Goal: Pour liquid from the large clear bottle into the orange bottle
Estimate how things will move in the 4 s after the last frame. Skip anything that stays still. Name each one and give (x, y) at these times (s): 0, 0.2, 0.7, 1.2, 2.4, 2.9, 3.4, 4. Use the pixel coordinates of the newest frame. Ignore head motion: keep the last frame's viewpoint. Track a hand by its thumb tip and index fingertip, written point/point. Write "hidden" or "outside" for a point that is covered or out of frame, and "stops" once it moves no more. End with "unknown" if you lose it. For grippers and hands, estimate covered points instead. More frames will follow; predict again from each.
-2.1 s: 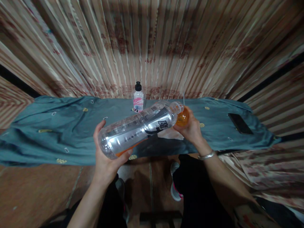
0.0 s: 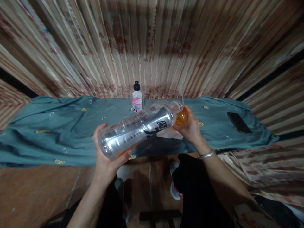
left hand: (133, 149)/(106, 125) (133, 149)/(107, 125) (133, 149)/(107, 126) (133, 150)/(108, 125) (134, 149)/(108, 125) (134, 148)/(107, 125) (138, 146)/(112, 124) (137, 147)/(113, 125)

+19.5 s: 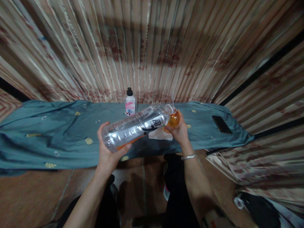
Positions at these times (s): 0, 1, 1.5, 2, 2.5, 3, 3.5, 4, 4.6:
left hand: (132, 145)/(109, 124) (133, 145)/(108, 124) (131, 145)/(108, 123) (131, 146)/(107, 122) (132, 145)/(106, 122) (131, 143)/(105, 121) stops

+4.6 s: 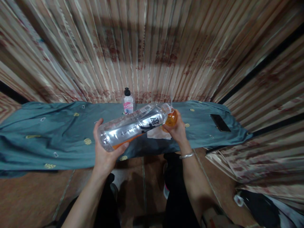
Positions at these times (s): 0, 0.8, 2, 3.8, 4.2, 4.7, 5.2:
large clear bottle with silver label: (133, 127) (134, 126) (140, 123) (132, 128) stops
left hand: (130, 142)/(102, 119) (130, 141)/(103, 119) (136, 140)/(110, 118) (127, 145)/(103, 126) stops

